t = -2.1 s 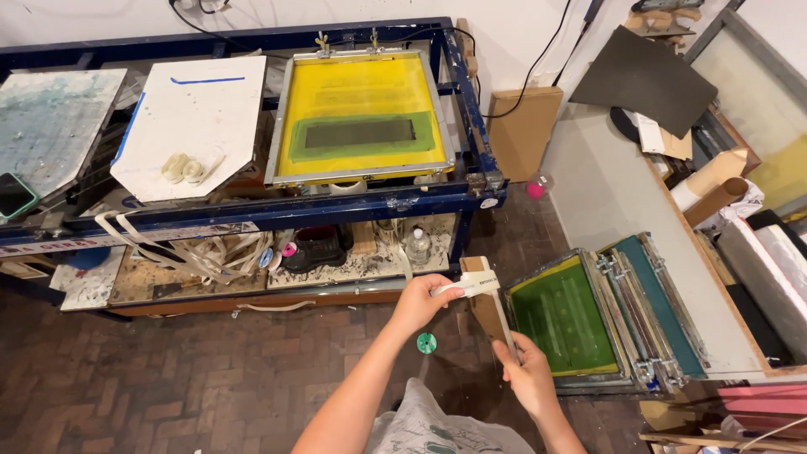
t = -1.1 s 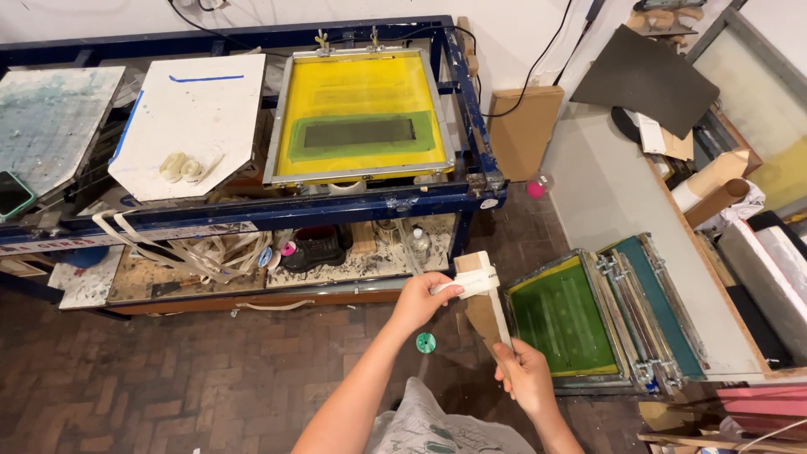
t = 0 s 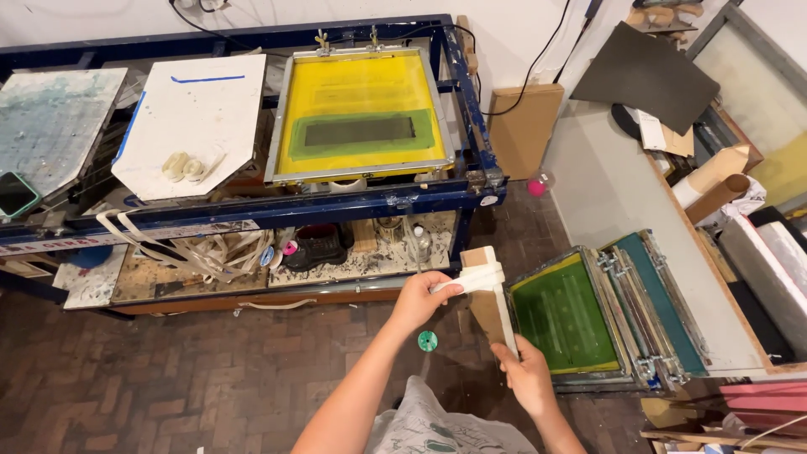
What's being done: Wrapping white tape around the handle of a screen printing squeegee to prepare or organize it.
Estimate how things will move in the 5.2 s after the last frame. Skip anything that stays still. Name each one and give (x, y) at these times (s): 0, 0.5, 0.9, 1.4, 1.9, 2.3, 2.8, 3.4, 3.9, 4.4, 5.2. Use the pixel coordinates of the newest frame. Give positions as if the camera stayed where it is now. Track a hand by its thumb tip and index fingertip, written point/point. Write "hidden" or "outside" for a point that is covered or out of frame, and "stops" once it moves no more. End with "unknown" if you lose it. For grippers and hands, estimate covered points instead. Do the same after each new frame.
right hand: (496, 344)/(493, 345) (498, 344)/(482, 348) (499, 341)/(494, 335) (489, 351)/(486, 336) (487, 353)/(490, 342) (495, 345)/(492, 351) (501, 341)/(492, 340) (494, 345)/(492, 337) (503, 342)/(497, 351) (503, 340)/(500, 362) (488, 348)/(508, 327)

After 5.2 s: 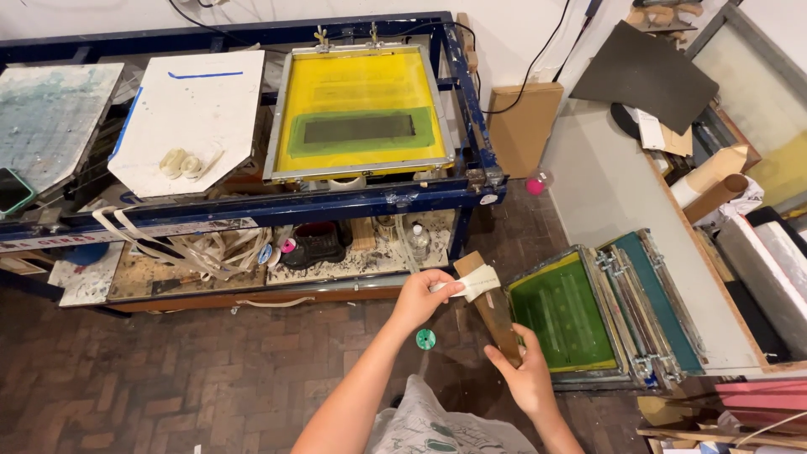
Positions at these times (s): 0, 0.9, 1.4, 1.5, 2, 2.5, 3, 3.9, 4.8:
wooden squeegee: (492, 308) (499, 302) (513, 300) (514, 301) (508, 299) (506, 302) (505, 303) (499, 306) (509, 300)
white printed tape strip: (474, 282) (482, 276) (491, 279) (495, 279) (485, 273) (487, 277) (488, 278) (480, 283) (491, 276)
right hand: (488, 347)/(507, 325) (509, 338)/(506, 365) (510, 342)/(505, 338) (513, 337)/(500, 326) (509, 338)/(507, 323) (500, 342)/(504, 330) (498, 342)/(502, 328) (509, 343)/(501, 339) (523, 339)/(506, 359)

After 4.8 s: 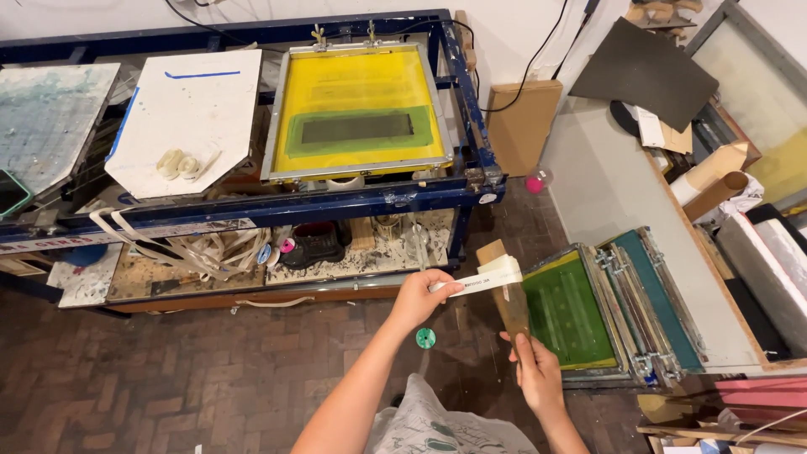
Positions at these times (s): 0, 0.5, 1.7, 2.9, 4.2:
wooden squeegee: (508, 299) (500, 302) (508, 301) (499, 304) (493, 311)
white printed tape strip: (490, 275) (481, 284) (491, 275) (483, 278) (478, 288)
right hand: (522, 337)/(506, 357) (505, 345)/(500, 329) (501, 341)/(510, 323) (504, 341)/(498, 351) (510, 347)/(496, 355)

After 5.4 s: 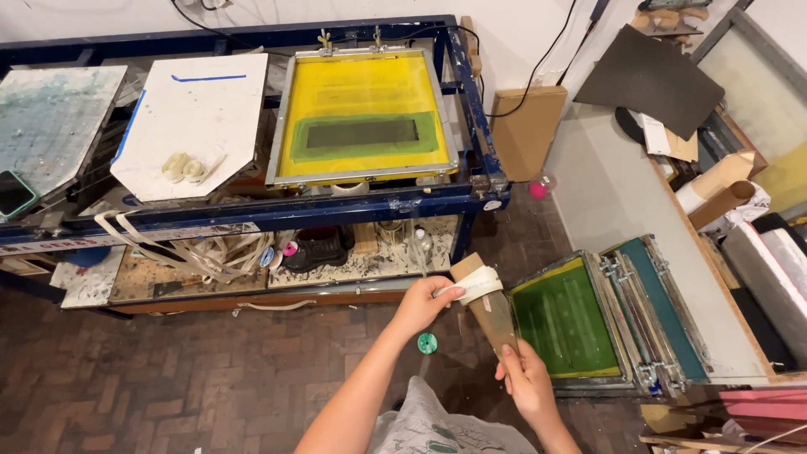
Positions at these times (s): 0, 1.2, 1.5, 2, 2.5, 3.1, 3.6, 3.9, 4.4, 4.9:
white printed tape strip: (475, 285) (483, 286) (490, 288) (485, 288) (494, 287) (488, 289) (491, 289) (489, 295) (475, 296) (486, 292)
right hand: (506, 347)/(496, 355) (506, 355)/(499, 365) (501, 357)/(505, 339) (488, 360)/(497, 341) (505, 357)/(511, 345) (498, 363)/(501, 350) (507, 359)/(513, 349) (510, 353)/(499, 346) (498, 362)/(493, 347) (500, 362)/(502, 343)

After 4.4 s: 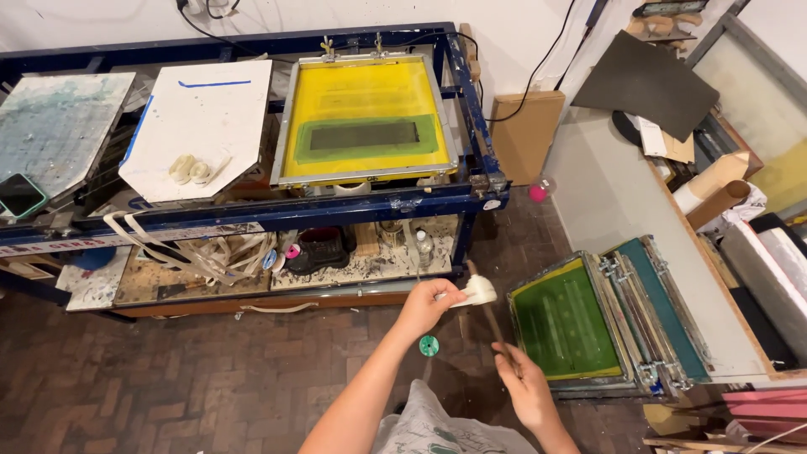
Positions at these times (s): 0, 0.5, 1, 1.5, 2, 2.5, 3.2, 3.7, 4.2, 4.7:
wooden squeegee: (488, 315) (503, 313) (507, 314) (495, 311) (494, 311) (500, 308) (504, 312) (496, 318) stops
white printed tape strip: (475, 293) (486, 288) (491, 286) (479, 285) (479, 286) (485, 283) (492, 286) (480, 296) (483, 291) (479, 288)
right hand: (499, 357)/(494, 343) (501, 357)/(503, 339) (524, 347)/(515, 363) (513, 349)/(499, 354) (500, 353)/(502, 372) (514, 347)/(493, 353) (495, 357)/(499, 337) (511, 353)/(500, 342) (507, 346)/(492, 345) (510, 346)/(493, 344)

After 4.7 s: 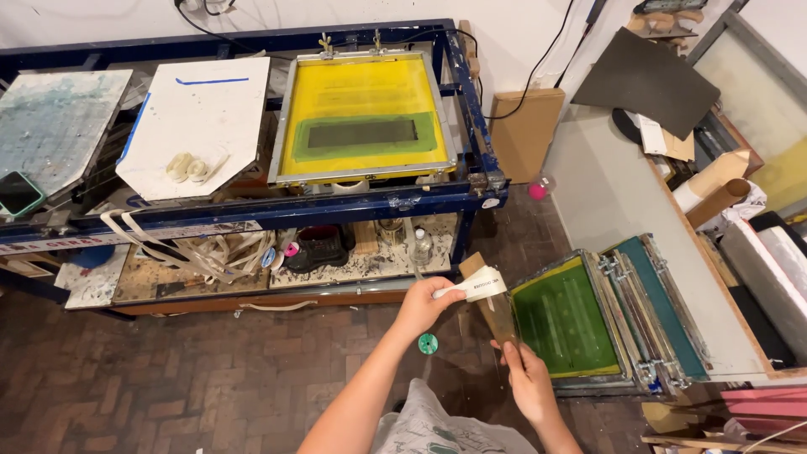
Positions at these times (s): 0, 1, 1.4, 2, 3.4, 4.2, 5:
right hand: (508, 343)/(491, 341) (498, 348)/(505, 335) (511, 343)/(501, 360) (498, 347)/(497, 340) (488, 351)/(493, 331) (503, 342)/(501, 329) (506, 348)/(498, 345)

